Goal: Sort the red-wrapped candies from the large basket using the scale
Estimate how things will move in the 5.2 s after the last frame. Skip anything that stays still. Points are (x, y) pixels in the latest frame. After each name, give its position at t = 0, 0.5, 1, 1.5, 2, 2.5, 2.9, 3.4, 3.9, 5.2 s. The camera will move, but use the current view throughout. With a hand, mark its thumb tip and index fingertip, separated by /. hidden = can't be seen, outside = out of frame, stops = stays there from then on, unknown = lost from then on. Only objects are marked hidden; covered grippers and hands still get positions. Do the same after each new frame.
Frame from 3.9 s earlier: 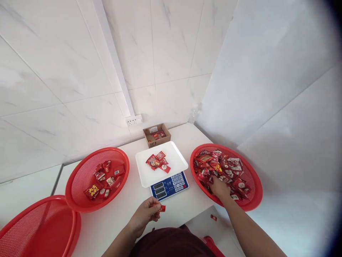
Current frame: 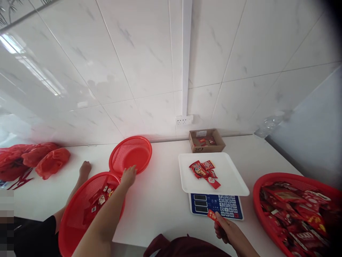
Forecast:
small red plastic basket: (131, 156) (150, 163) (153, 170) (153, 170) (156, 169) (156, 169) (157, 169) (151, 169) stops
small orange-red candy: (212, 215) (212, 216) (211, 217) (218, 215) (211, 214) (209, 223) (245, 211) (269, 214) (240, 211) (218, 224)
left hand: (135, 170)/(136, 166) (154, 188)/(154, 185) (163, 196)/(163, 191) (159, 197)/(159, 195) (186, 207)/(187, 199) (210, 209)/(212, 220) (173, 189)/(172, 178) (159, 194)/(161, 186) (215, 212)/(214, 203) (217, 210)/(214, 225)
right hand: (214, 210)/(216, 227) (214, 211)/(216, 229) (214, 214)/(212, 228) (218, 216)/(213, 222) (214, 217)/(212, 228) (211, 221)/(212, 239) (245, 213)/(239, 221) (271, 221)/(266, 215) (242, 218)/(236, 215) (223, 223)/(220, 235)

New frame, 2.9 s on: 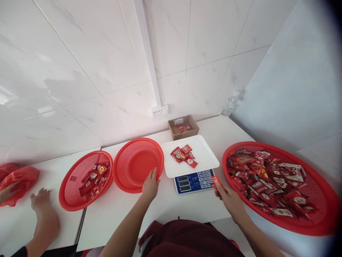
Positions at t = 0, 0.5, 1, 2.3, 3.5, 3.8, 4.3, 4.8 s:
small orange-red candy: (216, 181) (233, 178) (212, 182) (194, 198) (197, 195) (196, 193) (192, 193) (230, 176)
left hand: (158, 180)/(156, 170) (146, 188)/(147, 180) (193, 189)/(192, 181) (192, 187)/(192, 200) (202, 202)/(200, 192) (197, 197)/(194, 184) (191, 191)/(191, 193) (179, 179)/(180, 174)
right hand: (216, 182)/(213, 190) (234, 182)/(232, 179) (213, 187)/(210, 186) (198, 196)/(197, 207) (199, 194)/(196, 199) (199, 195)/(193, 194) (193, 196)/(189, 193) (233, 181)/(231, 175)

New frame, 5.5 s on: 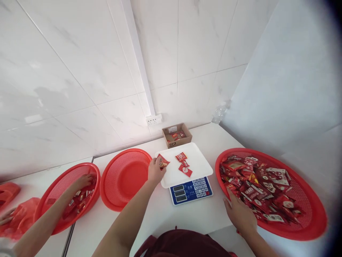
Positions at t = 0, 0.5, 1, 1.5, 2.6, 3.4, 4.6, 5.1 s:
red snack packet with yellow and white print: (162, 161) (134, 193) stops
red packet with round white logo: (186, 171) (186, 171) (182, 171) (167, 170) (125, 181) stops
small red candy: (185, 164) (185, 164) (185, 164) (185, 164) (178, 168) (132, 183) stops
red packet with white lettering: (181, 157) (181, 157) (181, 157) (181, 157) (181, 157) (184, 157) (139, 190) (139, 190)
left hand: (164, 167)/(161, 157) (171, 177)/(177, 171) (182, 177)/(185, 173) (170, 176)/(175, 172) (177, 170)/(178, 166) (185, 163)/(187, 158) (138, 205)/(136, 191) (187, 208)/(189, 201)
right hand: (228, 197)/(228, 189) (227, 198)/(228, 190) (227, 198)/(228, 190) (227, 198)/(229, 190) (228, 198)/(228, 189) (228, 199)/(228, 190) (231, 191)/(232, 188) (237, 189)/(234, 183)

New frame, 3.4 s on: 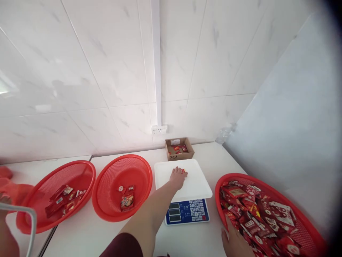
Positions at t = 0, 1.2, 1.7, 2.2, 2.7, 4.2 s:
red packet with white lettering: (183, 172) (132, 199) stops
large red and yellow snack packet: hidden hidden (234, 191) (234, 191) hidden (183, 173)
left hand: (184, 178)/(187, 173) (129, 216)/(130, 200) (182, 230)/(184, 222) (182, 225)/(183, 221) (177, 230)/(177, 225) (177, 234)/(178, 228)
right hand: (226, 228)/(227, 217) (230, 220)/(231, 216) (237, 218)/(234, 211) (261, 216)/(261, 210) unknown

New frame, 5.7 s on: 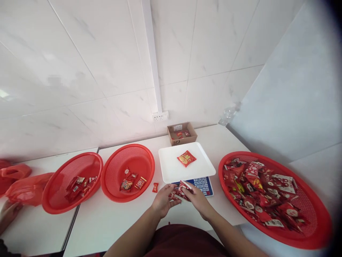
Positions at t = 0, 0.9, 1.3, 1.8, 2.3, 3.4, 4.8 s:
small orange-red candy: (156, 187) (151, 197) (172, 195) (182, 196) (183, 196) (177, 156) (177, 156)
red and white candy packet: (185, 186) (190, 164) stops
red candy with white speckled pattern: (175, 194) (174, 202) (173, 206) (175, 211) (177, 209) (182, 205) (173, 203)
left hand: (173, 184)/(176, 187) (154, 201)/(156, 200) (173, 194)/(170, 194) (184, 198)/(179, 202) (183, 194)/(179, 200) (180, 195)/(176, 202) (171, 195)/(169, 197)
right hand: (182, 187)/(180, 181) (192, 173)/(187, 166) (175, 195)/(171, 193) (182, 196)/(183, 198) (185, 192)/(188, 197) (180, 198)/(183, 205) (200, 168)/(198, 161)

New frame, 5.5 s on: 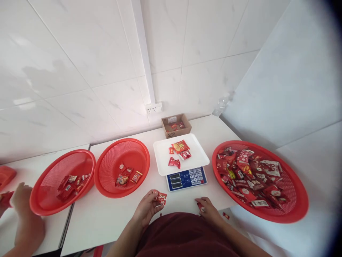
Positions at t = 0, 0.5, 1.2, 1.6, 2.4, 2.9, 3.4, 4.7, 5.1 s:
red candy with white speckled pattern: (161, 198) (166, 197) (162, 191) (172, 192) (186, 209) (230, 178) hidden hidden hidden
bright red candy packet: (174, 163) (174, 163) (175, 153) stops
left hand: (159, 191)/(157, 194) (164, 188)/(162, 192) (159, 183)/(158, 188) (173, 188)/(169, 188) (186, 196)/(181, 203) (178, 190)/(175, 196) (176, 192)/(172, 196) (173, 191)/(169, 195) (173, 189)/(170, 194)
right hand: (203, 211)/(194, 200) (198, 173)/(195, 165) (175, 155)/(174, 149) (179, 186)/(176, 187) (184, 204)/(186, 217) (231, 181)/(227, 186) (223, 182)/(224, 174) (240, 178)/(237, 177) (246, 177)/(245, 177)

